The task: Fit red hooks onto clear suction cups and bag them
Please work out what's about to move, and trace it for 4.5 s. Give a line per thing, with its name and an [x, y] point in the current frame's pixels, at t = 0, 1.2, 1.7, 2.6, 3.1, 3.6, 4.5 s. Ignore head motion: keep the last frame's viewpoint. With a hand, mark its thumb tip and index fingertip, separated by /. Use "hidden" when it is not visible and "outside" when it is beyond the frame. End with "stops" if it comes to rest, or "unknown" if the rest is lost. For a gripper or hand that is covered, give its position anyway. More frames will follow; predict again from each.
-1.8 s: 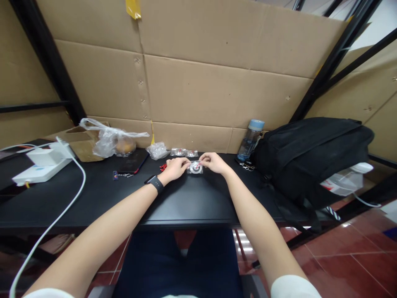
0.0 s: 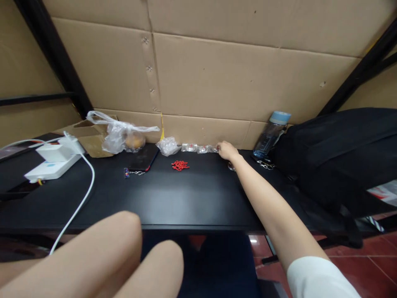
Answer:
clear suction cup: [231, 166] [231, 166] [231, 166] [231, 166] [232, 165] [231, 164] [209, 152]
red plastic hook: hidden hidden hidden hidden [181, 163] [192, 156] [203, 153]
right hand: [220, 150]/[216, 149] [240, 157]/[237, 153] [239, 158]/[236, 154] [234, 160]/[232, 157] [231, 172]/[227, 161] [233, 170]/[229, 161] [212, 156]/[214, 146]

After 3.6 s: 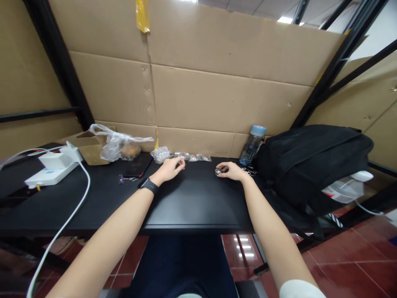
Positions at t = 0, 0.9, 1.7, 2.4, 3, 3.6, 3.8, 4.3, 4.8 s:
clear suction cup: [219, 171] [198, 160] [197, 161] [196, 160] [198, 161] [199, 169] [197, 173] [199, 178] [199, 178]
red plastic hook: [183, 164] [192, 161] [194, 162] [194, 161] [197, 163] [199, 170] [200, 171] [200, 175] [200, 175]
left hand: [184, 167]/[185, 168] [193, 161]/[195, 159] [194, 162]/[195, 162] [195, 163]/[195, 163] [195, 163]/[196, 163] [197, 171]/[199, 169] [186, 162]/[189, 163] [173, 170]/[175, 170] [167, 179]/[169, 177]
right hand: [220, 177]/[217, 169] [200, 164]/[202, 155] [195, 168]/[199, 159] [196, 170]/[199, 163] [198, 164]/[199, 166] [200, 167]/[200, 170] [201, 169]/[200, 172] [205, 170]/[204, 171] [219, 177]/[216, 170]

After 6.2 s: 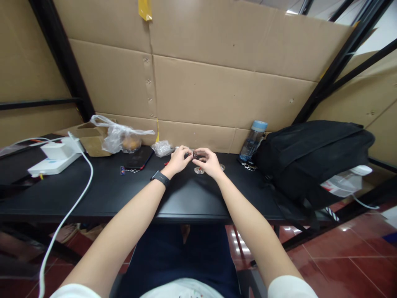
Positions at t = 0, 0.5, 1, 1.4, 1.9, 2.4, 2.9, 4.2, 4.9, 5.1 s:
clear suction cup: [199, 171] [199, 171] [199, 171] [199, 171] [199, 171] [198, 170] [199, 154] [202, 158] [214, 150] [215, 151]
clear suction cup: [196, 155] [197, 155] [198, 154] [197, 154] [194, 165] [191, 168] [194, 154] [200, 158] [212, 151] [213, 151]
red plastic hook: [200, 169] [200, 169] [200, 169] [200, 169] [201, 168] [201, 167] [202, 156] [204, 157] [217, 150] [219, 151]
red plastic hook: [191, 155] [193, 155] [195, 155] [195, 156] [194, 166] [190, 164] [190, 154] [195, 159] [208, 153] [212, 154]
small clear plastic bag: hidden hidden hidden hidden hidden hidden hidden [161, 148] [196, 156] [199, 165]
left hand: [192, 156]/[193, 156] [193, 156]/[194, 156] [195, 156]/[195, 156] [193, 153]/[194, 154] [195, 169]/[195, 167] [191, 164]/[190, 165] [191, 156]/[191, 158] [164, 150]/[161, 147] [191, 160]/[194, 161] [196, 171]/[198, 172]
right hand: [194, 161]/[196, 152] [194, 161]/[198, 154] [198, 154]/[198, 157] [196, 160]/[197, 160] [196, 164]/[197, 166] [201, 170]/[200, 169] [200, 157]/[201, 158] [197, 161]/[199, 153] [209, 152]/[212, 145] [211, 155]/[213, 147]

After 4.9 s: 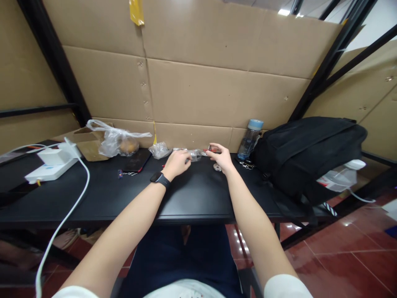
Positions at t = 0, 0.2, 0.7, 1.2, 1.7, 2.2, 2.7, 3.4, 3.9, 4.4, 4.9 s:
clear suction cup: [210, 151] [212, 151] [208, 167] [200, 169] [198, 169] [196, 166] [194, 164] [195, 162] [196, 166] stops
clear suction cup: [208, 151] [210, 151] [206, 167] [198, 169] [196, 169] [194, 166] [192, 164] [194, 162] [194, 166] stops
red plastic hook: [205, 153] [209, 154] [205, 168] [197, 170] [196, 168] [194, 165] [193, 163] hidden hidden [198, 165] [197, 167]
small clear plastic bag: [194, 156] [197, 165] [197, 166] [196, 167] [195, 167] [197, 172] [194, 166] [195, 162] [195, 166] stops
left hand: [189, 161]/[191, 162] [194, 172]/[196, 173] [194, 178]/[201, 174] [193, 180]/[202, 177] [190, 179]/[200, 177] [187, 177]/[198, 178] [186, 171]/[191, 165] [187, 165]/[187, 159] [191, 171]/[191, 169] [191, 165]/[192, 164] [190, 168]/[191, 165]
right hand: [206, 152]/[209, 145] [208, 155]/[210, 147] [206, 173]/[206, 167] [204, 174]/[202, 170] [200, 173]/[202, 168] [196, 166]/[198, 162] [202, 163]/[200, 161] [200, 166]/[200, 161] [202, 171]/[197, 166] [202, 162]/[201, 163] [201, 168]/[199, 164]

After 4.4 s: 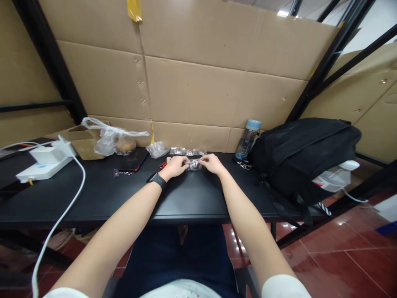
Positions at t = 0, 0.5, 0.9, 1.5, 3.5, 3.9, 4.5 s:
clear suction cup: [195, 165] [195, 167] [194, 168] [194, 167] [203, 153] stops
clear suction cup: [194, 165] [193, 167] [193, 168] [193, 167] [203, 153] stops
small clear plastic bag: [194, 165] [194, 167] [194, 168] [194, 167] [203, 153] stops
right hand: [200, 162]/[199, 162] [199, 167]/[197, 163] [199, 169]/[197, 165] [198, 169]/[198, 163] [210, 160]/[209, 155] stops

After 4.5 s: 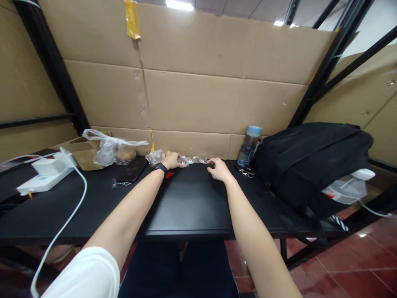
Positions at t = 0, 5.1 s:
left hand: [184, 167]/[181, 160] [176, 160]/[178, 161]

